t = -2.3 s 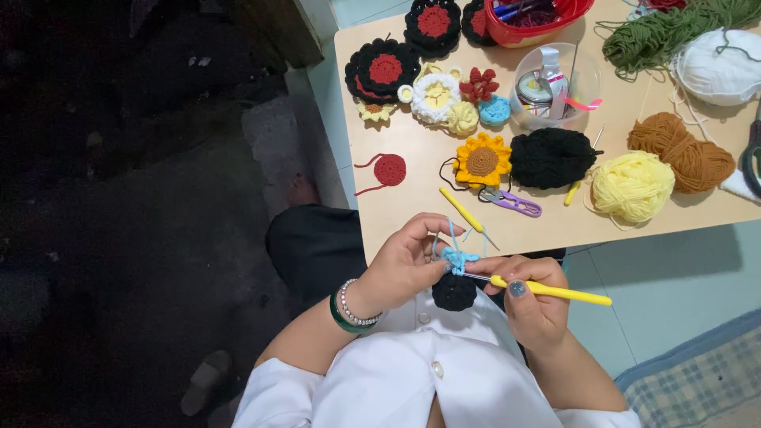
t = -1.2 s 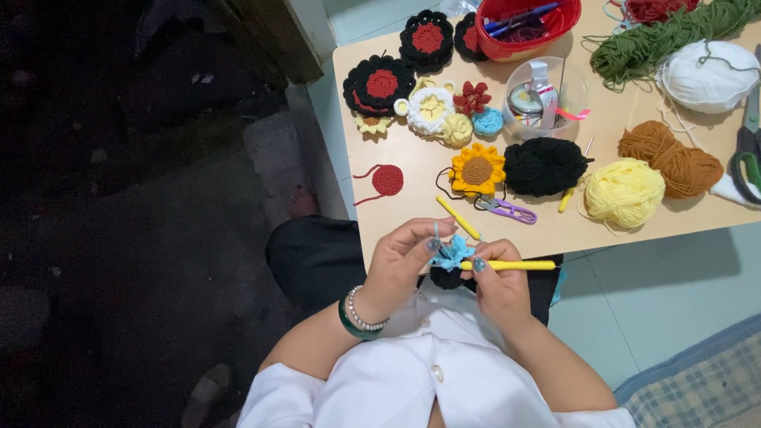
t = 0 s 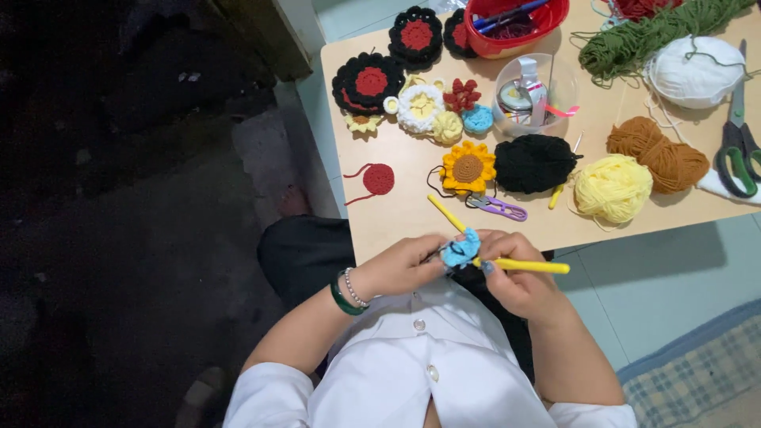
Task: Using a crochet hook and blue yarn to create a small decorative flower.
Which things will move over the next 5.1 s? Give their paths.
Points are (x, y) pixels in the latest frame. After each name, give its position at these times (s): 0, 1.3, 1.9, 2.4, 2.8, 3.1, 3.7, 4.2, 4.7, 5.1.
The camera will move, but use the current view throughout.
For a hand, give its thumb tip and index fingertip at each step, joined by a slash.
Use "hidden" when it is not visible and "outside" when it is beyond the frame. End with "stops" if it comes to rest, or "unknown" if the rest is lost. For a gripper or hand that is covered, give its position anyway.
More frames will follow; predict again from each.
yellow-handled crochet hook: (514, 264) (514, 230) (541, 248) (517, 254) (509, 246) (496, 234) (499, 236) (516, 254) (528, 253) (529, 257)
blue and black crochet flower: (461, 253) (477, 243) (482, 242) (464, 250) (458, 250) (453, 251) (453, 242) (455, 247) stops
left hand: (444, 267)/(454, 254) (298, 207)/(315, 236) (397, 304)/(386, 311) (456, 248)/(468, 234) (432, 234)/(449, 232) (427, 219)/(432, 221) (447, 263)/(454, 239) (446, 259)/(454, 230) (452, 260)/(456, 230) (453, 261)/(460, 232)
right hand: (485, 262)/(485, 262) (495, 235)/(496, 228) (509, 248)/(516, 247) (487, 256)/(494, 253) (479, 251)/(484, 246) (475, 241)/(478, 234) (481, 231)/(484, 233) (494, 250)/(495, 252) (513, 244)/(513, 247) (514, 251)/(512, 253)

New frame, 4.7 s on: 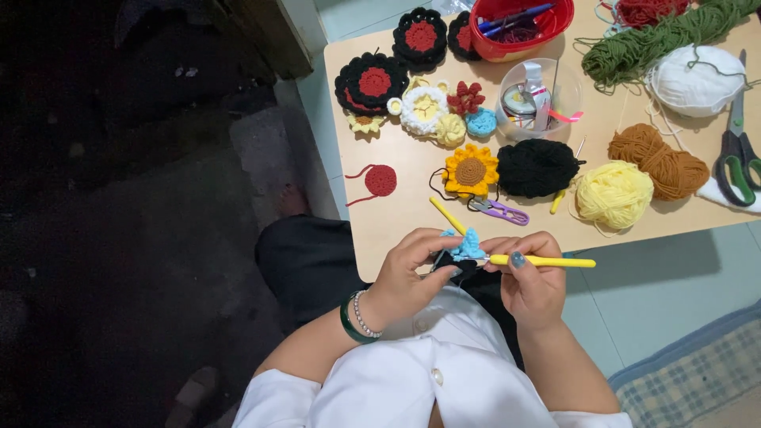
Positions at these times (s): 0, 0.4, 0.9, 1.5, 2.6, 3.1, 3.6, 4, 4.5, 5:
yellow-handled crochet hook: (530, 260) (531, 265) (521, 269) (538, 273) (510, 259) (509, 252) (495, 240) (483, 243) (472, 235) (462, 242)
blue and black crochet flower: (461, 253) (462, 256) (463, 257) (463, 255) (463, 267) (461, 259) (457, 261) (452, 266) (447, 257) (444, 261)
left hand: (453, 267)/(459, 237) (455, 267)/(463, 239) (456, 263)/(460, 241) (456, 270)/(460, 235) (452, 271)/(451, 252) (437, 273)/(444, 254) (434, 259)/(443, 256) (430, 257)/(440, 252) (410, 230)/(421, 224) (409, 219)/(421, 218)
right hand: (515, 251)/(515, 254) (516, 259)/(513, 260) (503, 267)/(505, 262) (512, 268)/(517, 266) (482, 266)/(481, 267) (485, 256)/(486, 254) (466, 248)/(473, 244) (459, 252)/(441, 245) (448, 241)/(439, 248) (444, 240)/(429, 265)

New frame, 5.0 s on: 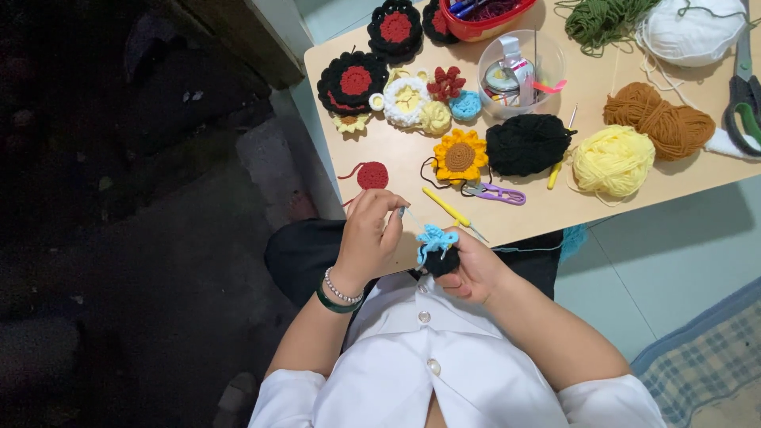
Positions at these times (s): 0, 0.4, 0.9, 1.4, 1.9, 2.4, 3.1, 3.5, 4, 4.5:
yellow-handled crochet hook: (455, 227) (461, 230) (469, 233) (509, 245) (507, 259) (499, 282) (501, 283) (533, 269) (526, 259) (520, 259)
blue and black crochet flower: (439, 248) (442, 239) (442, 242) (438, 247) (435, 246) (438, 242) (437, 239) (463, 233) (453, 253) (449, 255)
left hand: (395, 211)/(407, 208) (420, 241)/(420, 221) (427, 239)/(432, 238) (420, 240)/(425, 239) (419, 239)/(426, 242) (418, 242)/(427, 244) (430, 252)/(414, 227) (424, 255)/(434, 264) (387, 199)/(397, 193) (431, 268)/(421, 249)
right hand: (437, 227)/(425, 254) (444, 221)/(430, 242) (465, 212)/(443, 224) (492, 231)/(475, 239) (488, 250)/(471, 254) (475, 265)/(465, 264) (456, 262)/(458, 263) (481, 249)/(486, 251) (475, 262)/(484, 259) (472, 265)/(484, 261)

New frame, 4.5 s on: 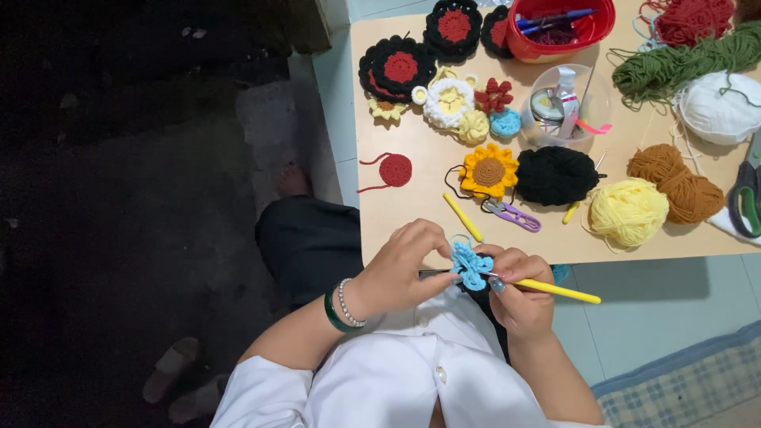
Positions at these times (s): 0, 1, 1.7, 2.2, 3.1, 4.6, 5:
yellow-handled crochet hook: (540, 287) (568, 294) (572, 300) (584, 306) (575, 316) (552, 317) (545, 325)
blue and black crochet flower: (472, 267) (492, 261) (497, 259) (510, 256) (515, 254) (502, 254) (505, 261)
left hand: (454, 276)/(450, 256) (458, 241)/(460, 227) (453, 247)/(468, 236) (465, 260)/(477, 258) (506, 293)/(509, 244) (475, 256)/(489, 254) (481, 279)/(497, 279)
right hand: (489, 281)/(505, 281) (512, 278)/(528, 283) (519, 282)/(535, 286) (527, 284)/(542, 286) (524, 281)/(537, 288) (522, 285)/(523, 280) (518, 301)/(522, 291)

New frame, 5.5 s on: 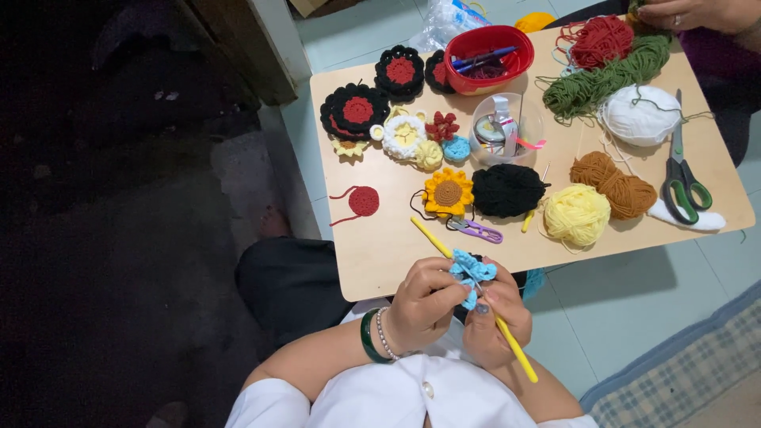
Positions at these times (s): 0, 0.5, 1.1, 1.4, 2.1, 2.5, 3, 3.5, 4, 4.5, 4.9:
yellow-handled crochet hook: (504, 329) (509, 321) (507, 324) (512, 308) (509, 289) (511, 279) (533, 276) (515, 269) (519, 270) (550, 266) (559, 264)
blue and black crochet flower: (471, 276) (465, 268) (455, 263) (457, 266) (459, 266) (463, 267) (486, 280) (463, 273) (457, 267) (487, 269) (493, 263)
left hand: (459, 294)/(469, 291) (438, 272)/(452, 270) (433, 260)/(441, 258) (441, 261)/(445, 256) (448, 272)/(461, 244) (466, 294)/(454, 225) (425, 269)/(437, 279) (414, 213)/(419, 240) (437, 267)/(447, 260) (356, 222)/(364, 200) (239, 218)/(248, 208)
right hand: (485, 307)/(487, 296) (483, 300)/(485, 291) (483, 305)/(482, 296) (489, 297)/(487, 293) (488, 275)/(486, 276) (496, 281)/(494, 276) (519, 286)/(518, 282) (486, 277)/(484, 273) (483, 276)/(482, 273) (513, 274)/(512, 276) (520, 270)/(518, 270)

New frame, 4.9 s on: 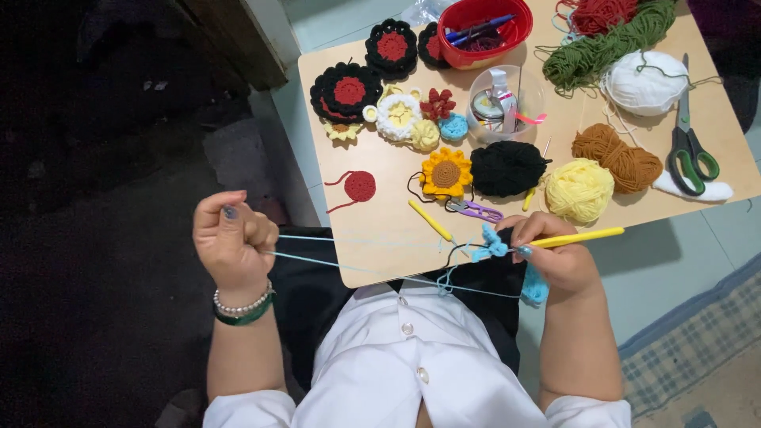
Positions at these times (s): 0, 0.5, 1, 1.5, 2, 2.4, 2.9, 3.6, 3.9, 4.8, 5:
yellow-handled crochet hook: (562, 240) (500, 246) (510, 233) (517, 228) (547, 218) (535, 214) (561, 207) (525, 217) (513, 223) (516, 246) (520, 255)
blue and black crochet flower: (495, 243) (452, 279) (455, 250) (472, 249) (489, 227) (485, 230) (506, 213) (474, 230) (462, 231) (451, 260) (452, 270)
left hand: (230, 208)/(238, 197) (331, 203)/(332, 195) (432, 267)/(443, 245) (426, 238)/(443, 242) (395, 276)/(390, 287) (445, 248)/(450, 231) (430, 274)/(422, 237) (364, 198)/(374, 208) (452, 246)/(450, 226) (444, 241)/(453, 241) (445, 250)/(455, 252)
right hand: (522, 248)/(520, 248) (475, 268)/(473, 270) (484, 245)/(481, 243) (499, 239)/(494, 237) (523, 224)/(520, 221) (514, 223)/(510, 219) (540, 210)/(537, 208) (499, 225)/(497, 219) (486, 228)/(485, 223) (489, 248)/(483, 241) (491, 258)/(486, 253)

